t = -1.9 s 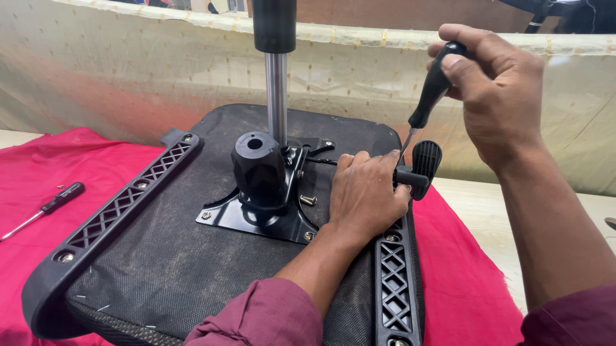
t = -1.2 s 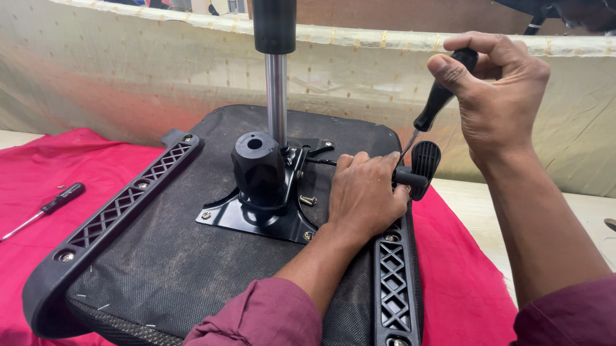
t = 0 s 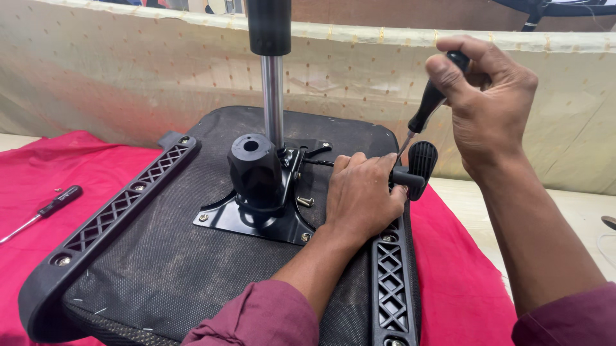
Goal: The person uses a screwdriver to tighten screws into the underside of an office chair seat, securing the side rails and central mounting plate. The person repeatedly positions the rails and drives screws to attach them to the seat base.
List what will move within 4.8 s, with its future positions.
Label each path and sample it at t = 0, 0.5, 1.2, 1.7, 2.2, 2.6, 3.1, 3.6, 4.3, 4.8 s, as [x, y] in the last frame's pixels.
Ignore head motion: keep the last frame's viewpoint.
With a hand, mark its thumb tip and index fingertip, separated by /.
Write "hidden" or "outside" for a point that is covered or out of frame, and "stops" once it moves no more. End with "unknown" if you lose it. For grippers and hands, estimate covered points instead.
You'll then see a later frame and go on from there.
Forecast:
black-handled screwdriver: [424, 111] [429, 111] [425, 110] [422, 107] [419, 109] [418, 109] [421, 110] [416, 108] [418, 110] [409, 106]
left hand: [403, 189]/[392, 159] [403, 187]/[394, 157] [405, 191]/[380, 141] [404, 197]/[374, 135] [403, 202]/[381, 143] [405, 204]/[379, 142] [407, 206]/[377, 142] [410, 207]/[379, 146] stops
right hand: [430, 61]/[437, 40] [438, 62]/[444, 41] [452, 70]/[446, 44] [438, 67]/[438, 31] [436, 69]/[433, 36] [418, 66]/[422, 44] [420, 62]/[426, 44] [409, 71]/[423, 49] [408, 68]/[424, 45] [401, 64]/[411, 44]

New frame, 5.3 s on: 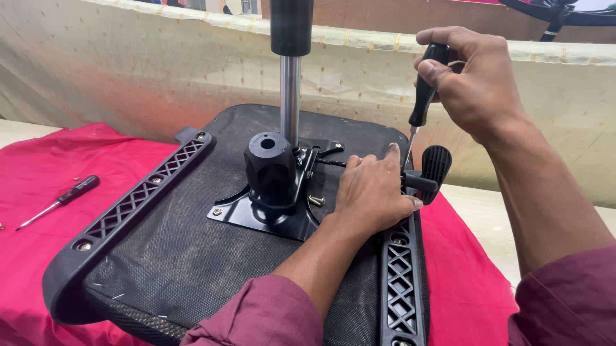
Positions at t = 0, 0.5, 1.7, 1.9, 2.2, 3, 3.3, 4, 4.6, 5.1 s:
black-handled screwdriver: [421, 107] [417, 108] [432, 105] [432, 105] [425, 109] [424, 110] [430, 111] [435, 110] [428, 116] [442, 115]
left hand: [420, 209]/[391, 159] [422, 205]/[386, 138] [411, 203]/[395, 187] [408, 200]/[394, 185] [412, 201]/[397, 187] [405, 192]/[399, 186] [404, 195]/[402, 185] [402, 180]/[402, 150] [401, 179]/[397, 147] [394, 181]/[388, 149]
right hand: [422, 62]/[418, 42] [423, 60]/[415, 36] [426, 65]/[439, 41] [441, 63]/[437, 38] [404, 80]/[419, 51] [421, 73]/[420, 40] [423, 72]/[433, 46] [442, 67]/[437, 45] [418, 80]/[433, 58] [440, 93]/[468, 38]

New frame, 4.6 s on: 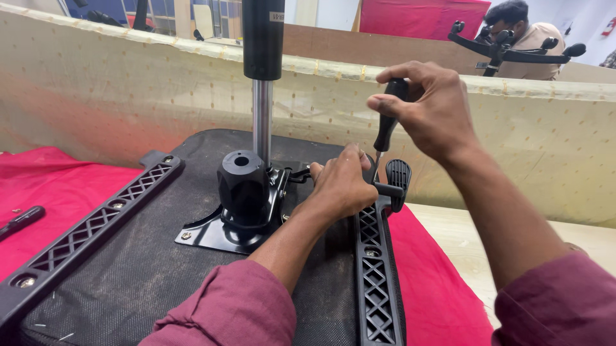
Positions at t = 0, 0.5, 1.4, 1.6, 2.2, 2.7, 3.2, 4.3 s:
black-handled screwdriver: [384, 136] [395, 135] [380, 220] [349, 223] [322, 216] [302, 208] [303, 211] [295, 231]
black office chair seat with side rails and gas lift: [234, 235] [234, 235] [234, 235] [234, 235] [229, 233] [231, 237] [229, 238] [217, 235]
left hand: [365, 194]/[361, 165] [359, 197]/[352, 166] [321, 197]/[328, 159] [318, 199]/[326, 160] [300, 218]/[289, 168] [194, 219]/[193, 207] [180, 218]/[180, 219] [177, 219]/[178, 217]
right hand: [372, 104]/[384, 85] [392, 115]/[410, 69] [352, 220]/[377, 202] [338, 231]/[336, 219] [312, 234]/[313, 209] [275, 226]/[277, 197] [284, 219]/[292, 216] [279, 243]/[288, 222]

